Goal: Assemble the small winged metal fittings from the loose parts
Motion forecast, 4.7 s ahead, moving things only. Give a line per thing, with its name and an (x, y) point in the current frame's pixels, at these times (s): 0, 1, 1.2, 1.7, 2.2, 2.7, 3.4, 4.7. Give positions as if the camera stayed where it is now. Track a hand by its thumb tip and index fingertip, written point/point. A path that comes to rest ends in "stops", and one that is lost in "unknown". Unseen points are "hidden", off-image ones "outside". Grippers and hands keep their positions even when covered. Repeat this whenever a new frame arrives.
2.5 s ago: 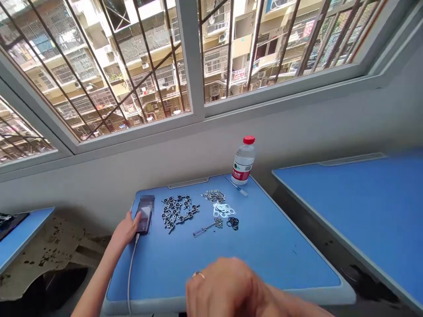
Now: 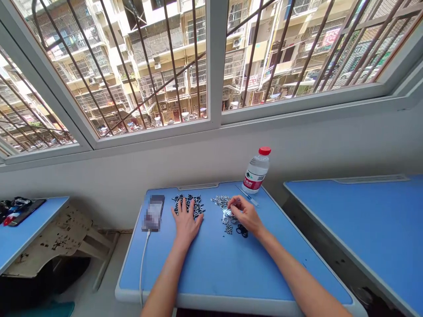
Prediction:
dark winged metal fitting body: hidden (182, 230) (194, 238) (206, 237) (204, 233) (205, 233) stops
silver metal plate: hidden hidden hidden hidden hidden (235, 206) (208, 233) (209, 232)
left hand: (199, 213)/(194, 200) (181, 234)/(185, 223) (191, 241)/(197, 226) (205, 240)/(211, 231) (204, 237)/(207, 227) (205, 237)/(208, 228) (206, 236)/(209, 234) (207, 233)/(209, 233)
right hand: (229, 206)/(231, 206) (242, 198)/(243, 197) (243, 198)/(242, 198) (244, 198)/(241, 198) (238, 203)/(235, 203) (236, 205)/(235, 209) (215, 232)/(213, 237) (247, 221)/(245, 224)

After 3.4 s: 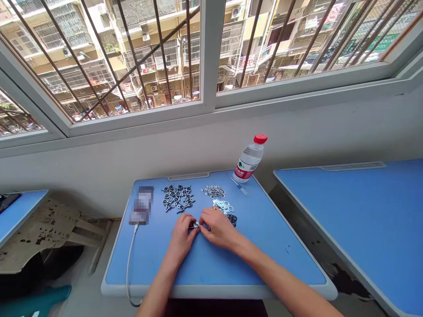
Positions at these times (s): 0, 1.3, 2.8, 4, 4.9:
left hand: (195, 227)/(198, 225) (196, 224)/(198, 225) (196, 225)/(198, 225) (198, 224)/(201, 225) (190, 218)/(191, 223)
right hand: (204, 223)/(202, 228) (235, 210)/(234, 214) (240, 216)/(237, 219) (203, 223)/(203, 228) (207, 214)/(199, 216)

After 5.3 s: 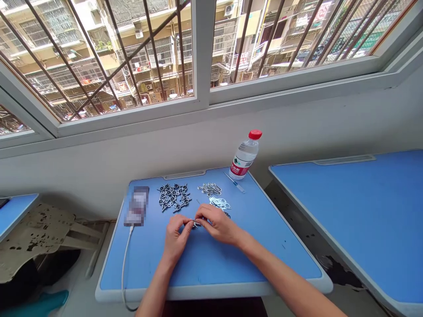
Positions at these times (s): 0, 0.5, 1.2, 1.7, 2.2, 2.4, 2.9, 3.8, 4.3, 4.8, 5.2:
thin silver washer: hidden hidden hidden hidden hidden hidden hidden hidden (216, 199) (218, 198) (200, 220)
left hand: (192, 221)/(194, 226) (189, 229)/(195, 222) (192, 228)/(196, 223) (191, 226)/(196, 221) (194, 228)/(196, 222) (194, 227)/(196, 224) (193, 226)/(195, 224) (185, 229)/(192, 220) stops
right hand: (198, 218)/(198, 224) (201, 223)/(200, 227) (199, 218)/(197, 220) (197, 221)/(198, 224) (206, 213)/(204, 218) (211, 207)/(209, 212) (203, 228)/(203, 232) (224, 200)/(220, 202) (219, 202)/(216, 201) (219, 199)/(217, 202) (205, 218)/(203, 222)

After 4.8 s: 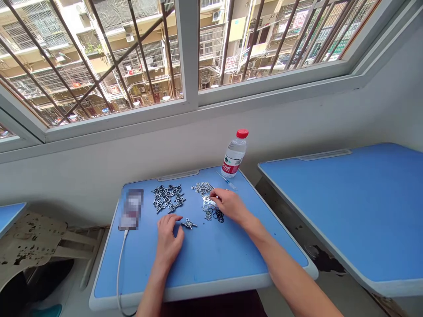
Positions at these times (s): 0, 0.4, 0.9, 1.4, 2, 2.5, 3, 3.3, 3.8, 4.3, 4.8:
thin silver washer: (211, 197) (194, 219) (193, 230) (190, 225) (192, 220) (189, 218) (190, 219) (189, 217) (189, 222) (190, 227) (190, 230)
left hand: (178, 227)/(183, 220) (180, 227)/(185, 221) (181, 228)/(188, 221) (181, 231)/(191, 222) (188, 223)/(190, 219) (185, 220)/(188, 217) (186, 223)/(190, 217) (186, 222)/(189, 214) (187, 226)/(188, 220) (190, 230)/(190, 224) (191, 234)/(191, 226)
right hand: (211, 198)/(210, 201) (198, 218)/(196, 222) (200, 228)/(196, 233) (195, 222)/(193, 225) (195, 217)/(192, 217) (195, 219)/(192, 219) (194, 216)/(193, 220) (196, 214)/(194, 214) (197, 222)/(196, 224) (199, 228)/(197, 229) (201, 229)/(200, 232)

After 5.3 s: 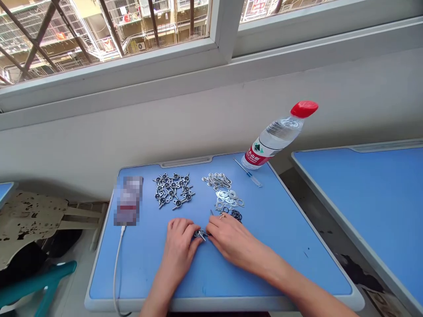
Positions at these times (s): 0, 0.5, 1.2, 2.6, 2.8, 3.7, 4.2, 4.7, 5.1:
tiny screw: hidden hidden hidden (217, 221) (215, 222) (201, 229) hidden hidden hidden
right hand: (214, 231)/(213, 240) (212, 232)/(212, 241) (213, 233)/(212, 241) (219, 222)/(221, 227) (218, 222)/(217, 226) (204, 229)/(201, 235) (208, 229)/(201, 233) stops

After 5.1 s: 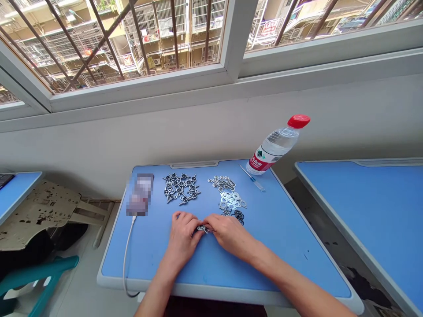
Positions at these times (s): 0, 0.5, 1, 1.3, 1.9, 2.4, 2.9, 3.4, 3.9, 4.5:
right hand: (213, 224)/(207, 229) (212, 225)/(206, 228) (211, 223)/(208, 229) (212, 223)/(208, 228) (213, 211)/(211, 223) (213, 215)/(211, 223) (213, 216)/(210, 223) (210, 220)/(206, 224) (213, 218)/(200, 210) (211, 219)/(203, 218)

